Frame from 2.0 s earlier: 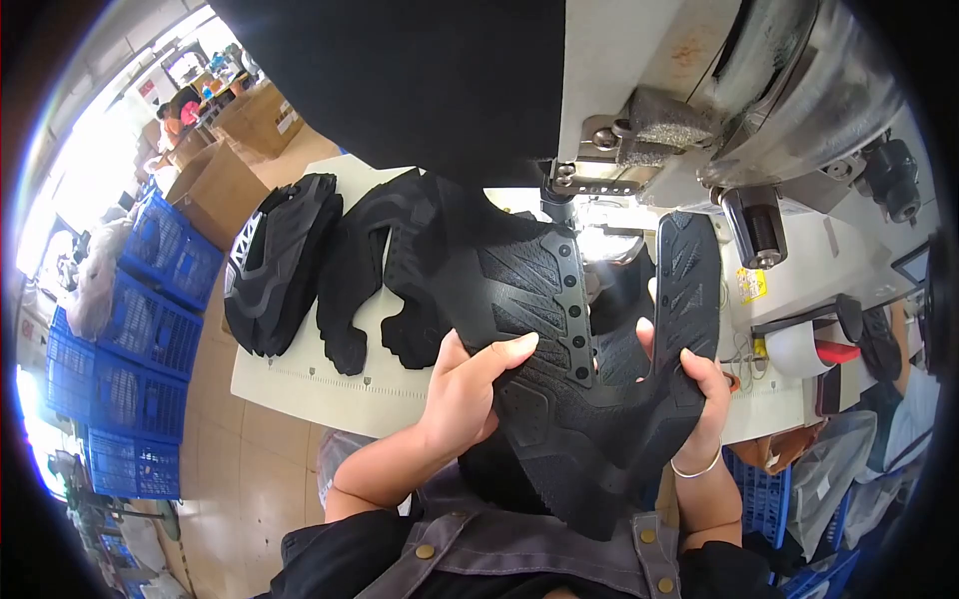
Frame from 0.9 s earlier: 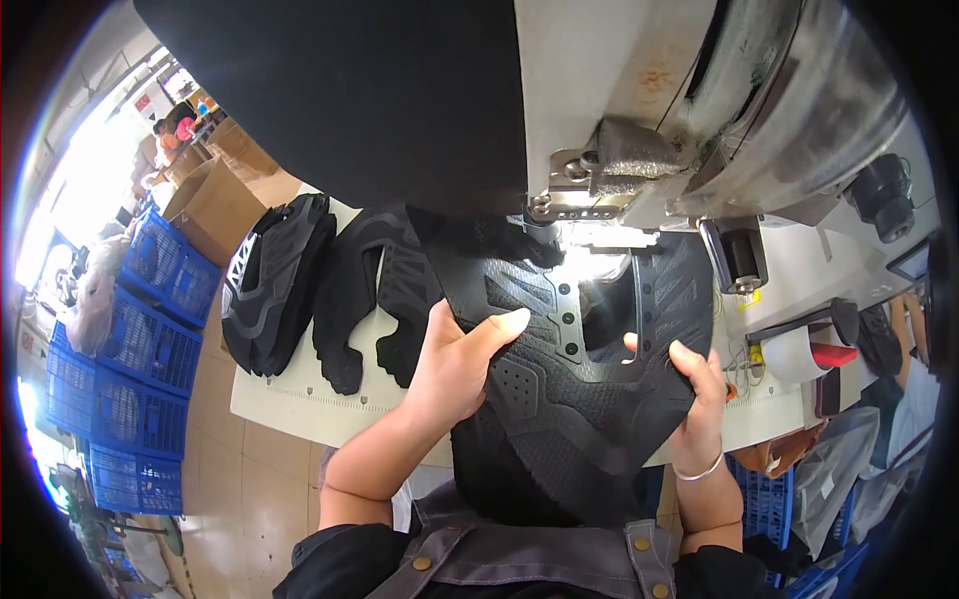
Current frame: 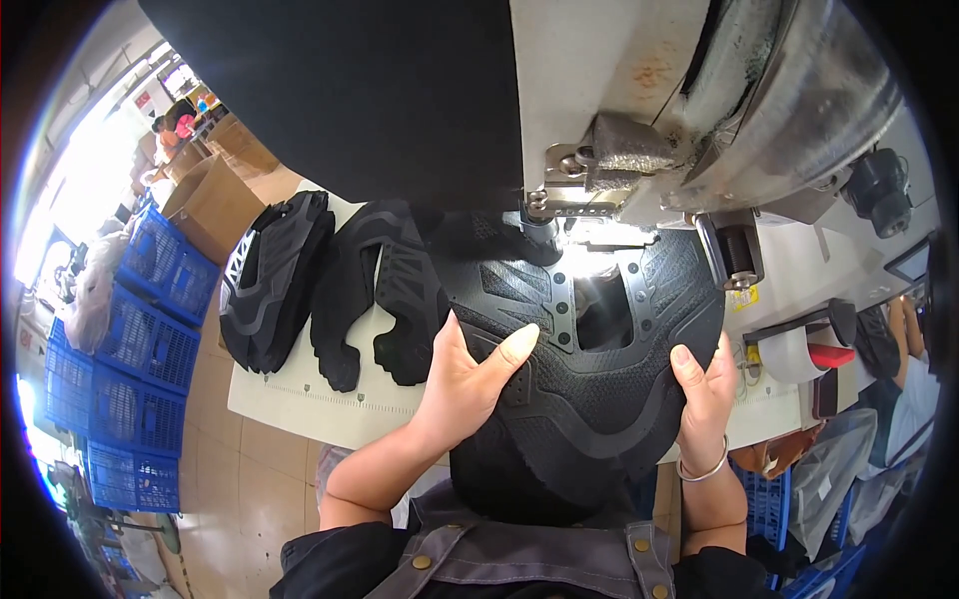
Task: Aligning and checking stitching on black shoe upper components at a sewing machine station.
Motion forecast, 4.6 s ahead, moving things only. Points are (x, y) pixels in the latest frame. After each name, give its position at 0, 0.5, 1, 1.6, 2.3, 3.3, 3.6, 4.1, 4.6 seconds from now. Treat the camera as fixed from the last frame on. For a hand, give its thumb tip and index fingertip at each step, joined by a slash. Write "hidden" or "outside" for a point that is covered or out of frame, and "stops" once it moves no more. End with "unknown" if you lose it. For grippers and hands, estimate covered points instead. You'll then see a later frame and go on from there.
black shoe upper: (587, 371) (591, 353) (594, 312) (597, 285) (588, 293) (576, 315) (575, 306) (579, 302) (586, 299)
left hand: (530, 331)/(521, 299) (528, 315)/(520, 296) (530, 268)/(522, 230) (522, 226)/(522, 190) (534, 382)/(554, 386) (525, 306)/(532, 285) (529, 288)/(534, 268) (523, 281)/(528, 254) (519, 261)/(530, 242)
right hand: (679, 349)/(685, 303) (679, 331)/(684, 286) (677, 290)/(675, 252) (671, 274)/(664, 243) (647, 332)/(637, 335) (676, 270)/(664, 248) (676, 265)/(668, 247) (677, 258)/(669, 243) (675, 268)/(667, 249)

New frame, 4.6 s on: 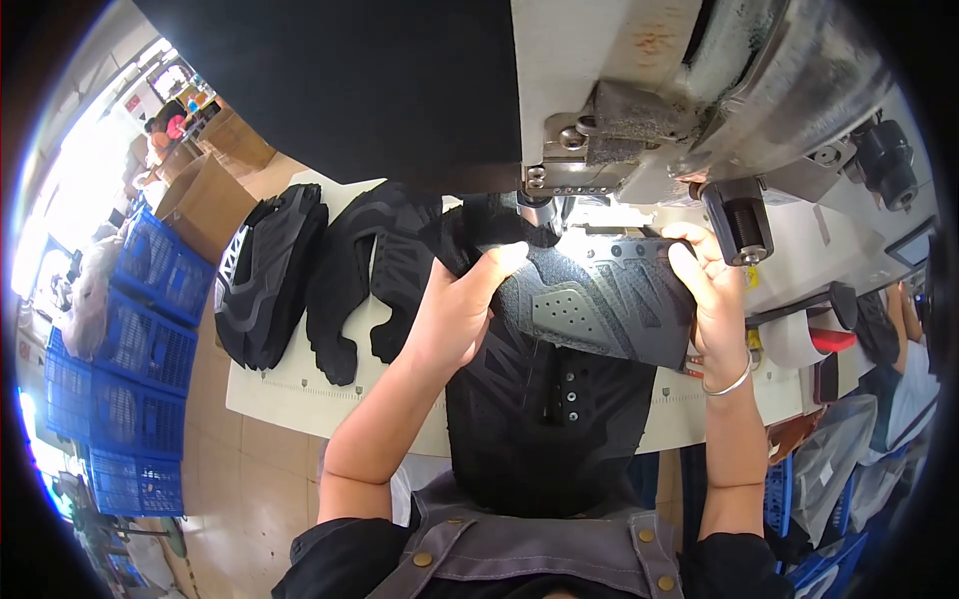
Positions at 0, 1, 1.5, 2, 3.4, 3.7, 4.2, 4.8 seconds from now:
black shoe upper: (584, 285) (551, 302) (561, 300) (546, 290) (516, 254) (507, 249) (370, 241) (385, 241)
left hand: (515, 247)/(526, 228) (552, 342)/(564, 356) (530, 336)/(550, 330) (506, 330)/(509, 313) (497, 217)/(496, 206) (494, 214)/(495, 209) (329, 292)/(319, 283) (490, 369)/(452, 314)
right hand: (673, 252)/(665, 233) (672, 313)/(675, 296) (716, 285)/(695, 269) (703, 336)/(708, 289) (686, 233)/(678, 208) (679, 222)/(670, 204) (637, 209)/(623, 200) (635, 349)/(654, 312)

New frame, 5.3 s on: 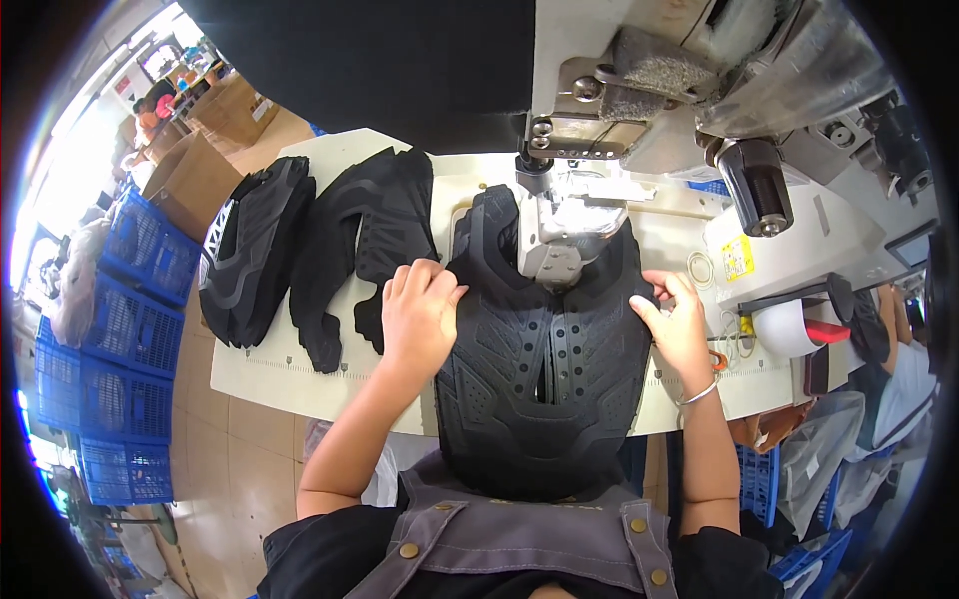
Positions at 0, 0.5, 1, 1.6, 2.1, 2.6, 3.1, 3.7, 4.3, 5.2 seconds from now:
black shoe upper: (542, 404) (562, 408) (578, 356) (588, 341) (592, 340) (593, 311) (596, 251) (586, 247) (567, 273) (574, 269)
left hand: (462, 292)/(449, 294) (499, 345)/(510, 316) (500, 257)/(489, 252) (499, 244)/(486, 251) (525, 297)/(528, 279) (520, 269)/(517, 238) (517, 213)/(518, 184) (486, 203)/(507, 198) (546, 285)/(556, 262) unknown
right hand: (635, 304)/(648, 282) (684, 236)/(674, 246) (709, 218)/(677, 201) (678, 280)/(680, 230) (681, 302)/(696, 256) (675, 274)/(682, 226) (671, 223)/(673, 185) (655, 257)/(654, 231) (609, 360)/(591, 368) (677, 228)/(667, 219)

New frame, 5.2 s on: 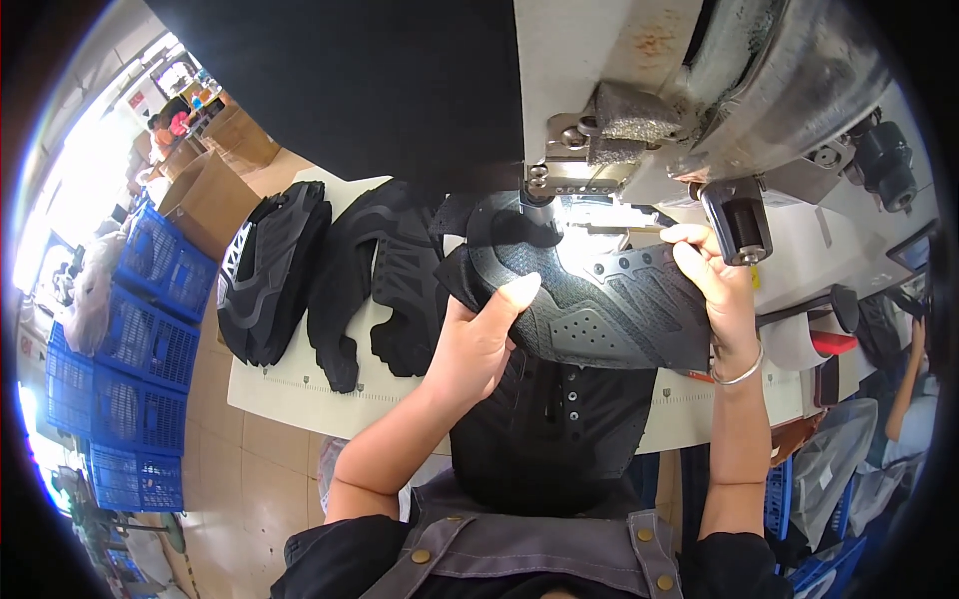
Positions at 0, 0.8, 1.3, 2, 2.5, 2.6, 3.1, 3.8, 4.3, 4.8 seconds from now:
black shoe upper: (577, 297) (586, 289) (576, 297) (551, 304) (548, 295) (550, 294) (536, 278) (508, 252) (315, 279) (228, 325)
right hand: (680, 250)/(670, 241) (677, 254)/(668, 240) (675, 278)/(667, 262) (657, 343)/(653, 309) (709, 328)/(696, 298) (705, 331)/(694, 303) (695, 282)/(684, 273) (685, 226)/(672, 210) (657, 196)/(642, 189) (680, 332)/(672, 317)

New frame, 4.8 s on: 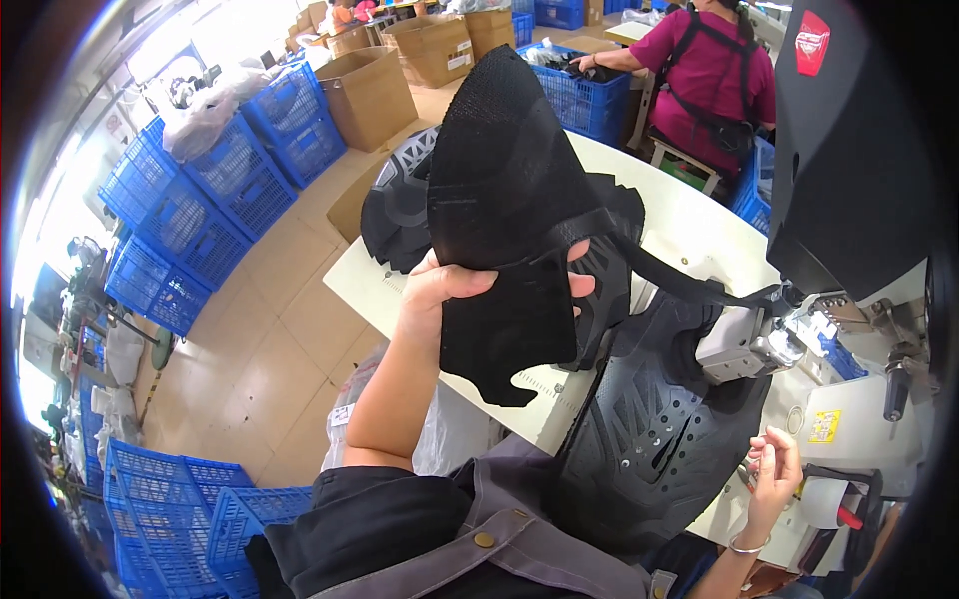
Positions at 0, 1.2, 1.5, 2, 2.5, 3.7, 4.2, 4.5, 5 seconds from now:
black shoe upper: (509, 225) (596, 234) (651, 237) stops
black shoe upper: (647, 472) (647, 472) (647, 472) (665, 485) (694, 474) (727, 436) (740, 415) (755, 394) (762, 368)
left hand: (479, 280)/(537, 196) (546, 230)/(546, 182) (630, 402)/(625, 329) (605, 402)/(582, 398) (685, 398)/(712, 376) (708, 382)/(720, 369) (719, 352)/(723, 347) (731, 332)/(742, 320) (740, 271)/(745, 275)
right hand: (769, 445)/(769, 429) (716, 464)/(754, 435) (723, 453)/(756, 426) (713, 484)/(718, 459) (784, 434)/(784, 408) (795, 437)/(810, 404) (803, 418)/(810, 391) (811, 399)/(816, 374) (814, 379)/(821, 351)

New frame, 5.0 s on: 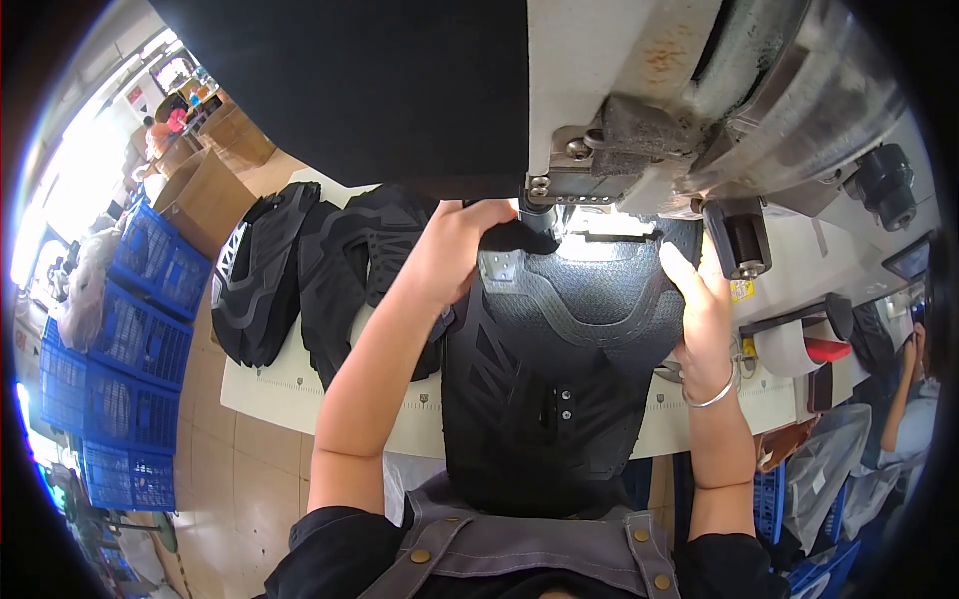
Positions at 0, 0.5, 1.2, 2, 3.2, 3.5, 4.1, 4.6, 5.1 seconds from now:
black shoe upper: (592, 282) (588, 286) (565, 308) (579, 305) (585, 295) (580, 296) (575, 311) (547, 315) (544, 301)
left hand: (507, 203)/(521, 202) (459, 283)/(514, 301) (530, 309)/(541, 291) (537, 252)/(541, 232) (533, 242)/(537, 229) (516, 257)/(531, 265) (548, 322)/(563, 340) (548, 344)/(565, 359) (511, 325)/(520, 313)
right hand: (673, 254)/(668, 221) (663, 297)/(660, 285) (622, 416)/(605, 418) (675, 263)/(666, 235) (668, 259)/(661, 243) (671, 262)/(665, 244) (667, 299)/(660, 273) (677, 286)/(692, 254) (711, 337)/(705, 301)

